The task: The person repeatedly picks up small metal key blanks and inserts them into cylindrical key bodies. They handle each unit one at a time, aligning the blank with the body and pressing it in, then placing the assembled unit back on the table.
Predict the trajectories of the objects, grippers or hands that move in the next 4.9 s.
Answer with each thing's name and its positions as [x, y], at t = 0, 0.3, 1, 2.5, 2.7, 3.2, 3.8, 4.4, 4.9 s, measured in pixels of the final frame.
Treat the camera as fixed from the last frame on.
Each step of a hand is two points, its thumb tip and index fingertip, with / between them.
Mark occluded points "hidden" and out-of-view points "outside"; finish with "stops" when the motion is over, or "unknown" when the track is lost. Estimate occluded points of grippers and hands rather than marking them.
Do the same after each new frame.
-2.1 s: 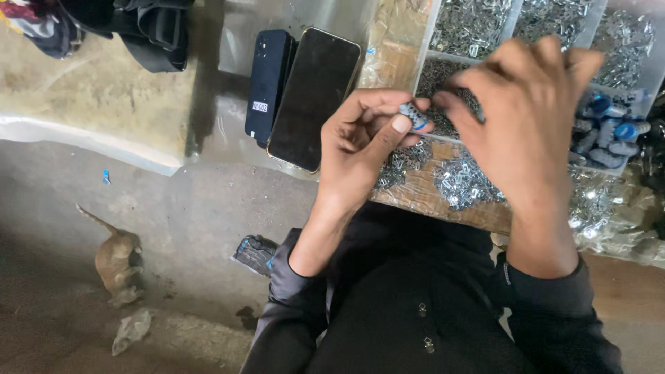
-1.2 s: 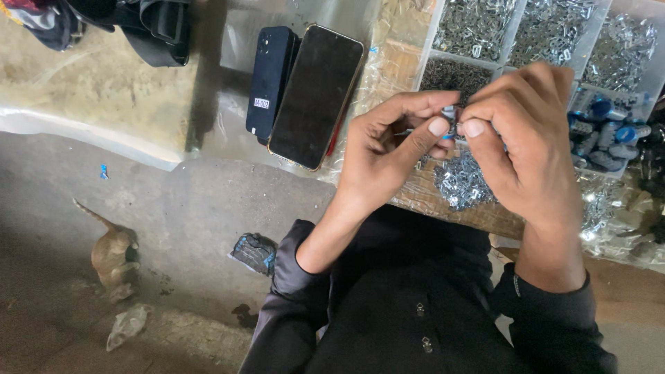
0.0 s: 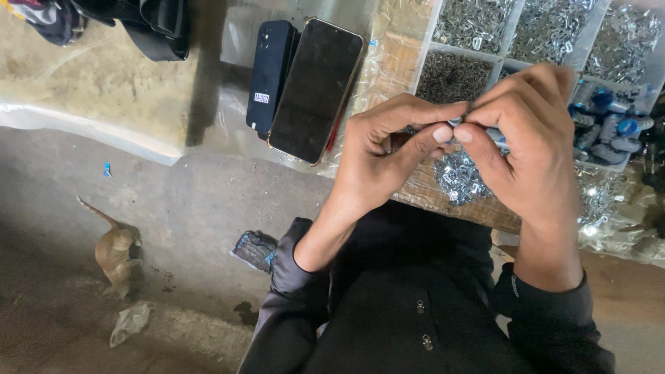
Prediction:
grey lock cylinder with blue cap: [455, 122] [449, 126] [449, 137] [433, 194] [453, 223] [472, 241] [490, 246] [486, 235] [493, 250]
left hand: [446, 135]/[454, 112] [441, 130]/[451, 108] [438, 136]/[449, 118] [427, 196]/[427, 177] [447, 221]/[452, 207] [466, 243]/[473, 227] [479, 248]/[494, 231] [478, 247]/[487, 229] [489, 256]/[501, 242]
right hand: [452, 126]/[477, 128] [458, 124]/[472, 122] [467, 140]/[492, 129] [536, 236]/[529, 236] [532, 225]/[549, 208] [517, 229]/[520, 224] [506, 242]/[513, 240] [487, 245]/[496, 239] [490, 262]/[504, 251]

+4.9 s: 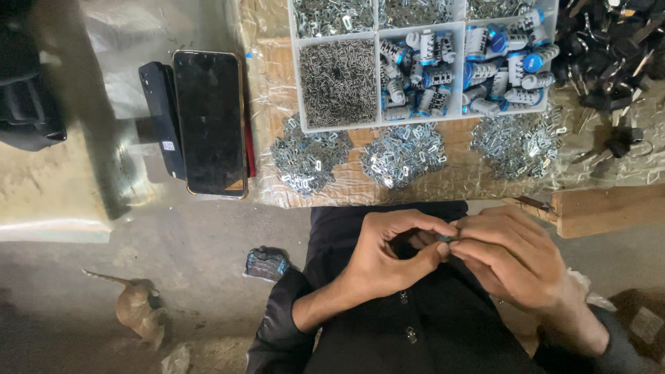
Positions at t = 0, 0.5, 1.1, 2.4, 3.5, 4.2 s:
grey lock cylinder with blue cap: [447, 242] [446, 248] [433, 239] [411, 228] [411, 225] [366, 227]
left hand: [444, 249]/[452, 230] [444, 253]/[453, 237] [428, 240]/[433, 223] [407, 234]/[412, 211] [408, 232]/[411, 214] [367, 231]/[366, 221]
right hand: [448, 255]/[456, 242] [477, 223]/[495, 196] [451, 236]/[457, 239] [418, 241]/[422, 244] [429, 215]/[434, 212] [401, 222]/[396, 220]

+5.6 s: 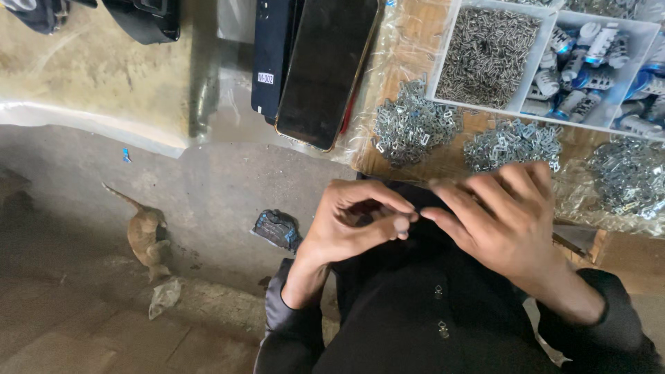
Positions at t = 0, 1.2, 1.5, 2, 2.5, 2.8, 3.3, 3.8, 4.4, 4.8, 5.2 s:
grey lock cylinder with blue cap: [404, 219] [464, 213] [490, 246] [491, 225] [506, 229] [502, 240] outside hidden hidden hidden hidden
grey lock cylinder with blue cap: hidden hidden hidden hidden hidden hidden hidden hidden hidden [439, 81] [460, 78]
keys with black plastic heads: outside outside outside outside [573, 223] [562, 231] outside hidden hidden hidden hidden
left hand: [402, 224]/[406, 209] [455, 213]/[463, 195] [486, 259]/[494, 235] [489, 238]/[485, 215] [506, 242]/[504, 219] [518, 252]/[519, 226] [505, 235]/[486, 205] [534, 126]/[543, 109] [535, 81]/[565, 43] [431, 89]/[414, 56] [448, 89]/[449, 58]
right hand: [424, 217]/[441, 185] [466, 213]/[482, 207] [493, 264]/[528, 258] outside [523, 232]/[515, 213] [511, 234]/[518, 203] outside outside [569, 168]/[591, 146] [492, 79]/[533, 76] [541, 40]/[558, 44]

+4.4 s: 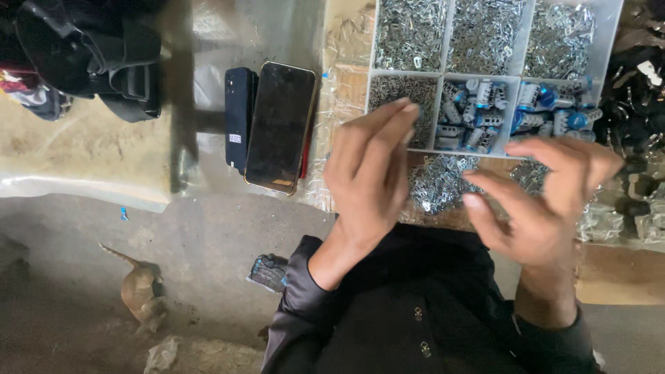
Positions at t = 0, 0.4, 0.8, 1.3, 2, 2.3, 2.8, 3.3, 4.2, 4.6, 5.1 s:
grey lock cylinder with blue cap: hidden [349, 139] [366, 135] [394, 135] [398, 140] [398, 139] [388, 134] [372, 127] [395, 131] [398, 136] [401, 143]
left hand: [410, 135]/[414, 111] [344, 146]/[326, 123] [358, 143]/[355, 121] [385, 142]/[385, 121] [388, 147]/[389, 127] [393, 147]/[395, 128] [382, 141]/[379, 121] [364, 133]/[361, 112] [389, 138]/[389, 116] [387, 142]/[389, 121] [395, 151]/[394, 130]
right hand: [475, 195]/[491, 175] [395, 132]/[427, 127] [430, 100]/[444, 101] [406, 125]/[414, 119] [403, 122]/[418, 131] [400, 131]/[418, 133] [407, 128]/[412, 123] [416, 93]/[434, 109] [400, 128]/[413, 128] [413, 122]/[421, 132] [405, 133]/[422, 137]

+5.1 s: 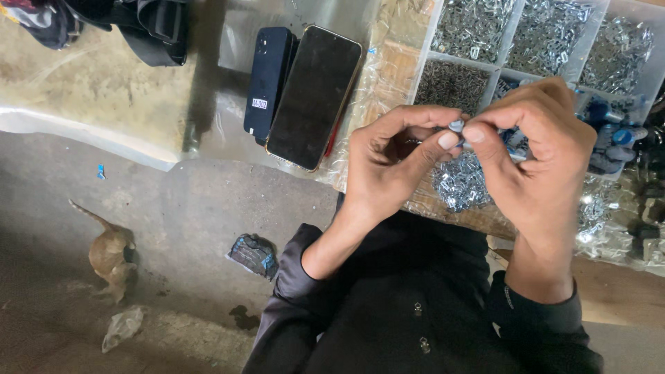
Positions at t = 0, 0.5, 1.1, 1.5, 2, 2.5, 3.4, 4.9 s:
grey lock cylinder with blue cap: [456, 132] [454, 133] [459, 141] [434, 161] [433, 171] [406, 140] [449, 137] [452, 235]
left hand: [448, 140]/[450, 118] [443, 138]/[446, 115] [445, 145]/[449, 128] [423, 160]/[425, 143] [424, 169]/[421, 153] [397, 141]/[396, 122] [440, 147]/[440, 126] [444, 236]/[444, 218]
right hand: [465, 122]/[480, 129] [464, 122]/[478, 127] [503, 146]/[553, 129] outside [536, 152]/[544, 142] [460, 92]/[477, 97] [468, 137]/[476, 135] [655, 266]/[643, 243]

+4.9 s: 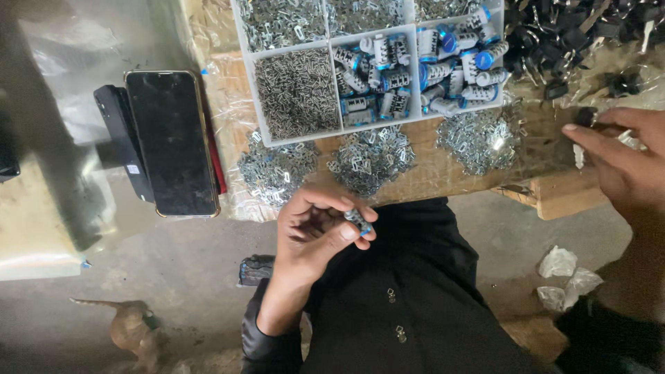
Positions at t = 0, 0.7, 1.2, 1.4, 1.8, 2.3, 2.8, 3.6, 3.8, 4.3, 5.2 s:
grey lock cylinder with blue cap: [359, 221] [405, 237] [410, 237] [408, 235] [412, 233] [413, 264] [377, 234] [366, 231] [348, 231] [360, 234] [362, 239]
keys with black plastic heads: [585, 127] [572, 144] stops
left hand: [352, 226]/[345, 208] [397, 241]/[393, 222] [402, 241]/[399, 222] [400, 239]/[399, 221] [405, 237]/[406, 217] [407, 275]/[407, 262] [376, 237]/[376, 220] [372, 239]/[366, 224] [347, 233]/[345, 221] [357, 237]/[357, 220] [362, 239]/[361, 224]
right hand: [591, 152]/[570, 134] [450, 209]/[459, 190] [453, 199]/[461, 190] [450, 197]/[456, 195] [425, 227]/[440, 225] [414, 274]/[432, 253] [403, 214]/[404, 212] [380, 243]/[380, 234] [379, 219]/[373, 210] [376, 228]/[369, 226] [389, 211]/[383, 195]

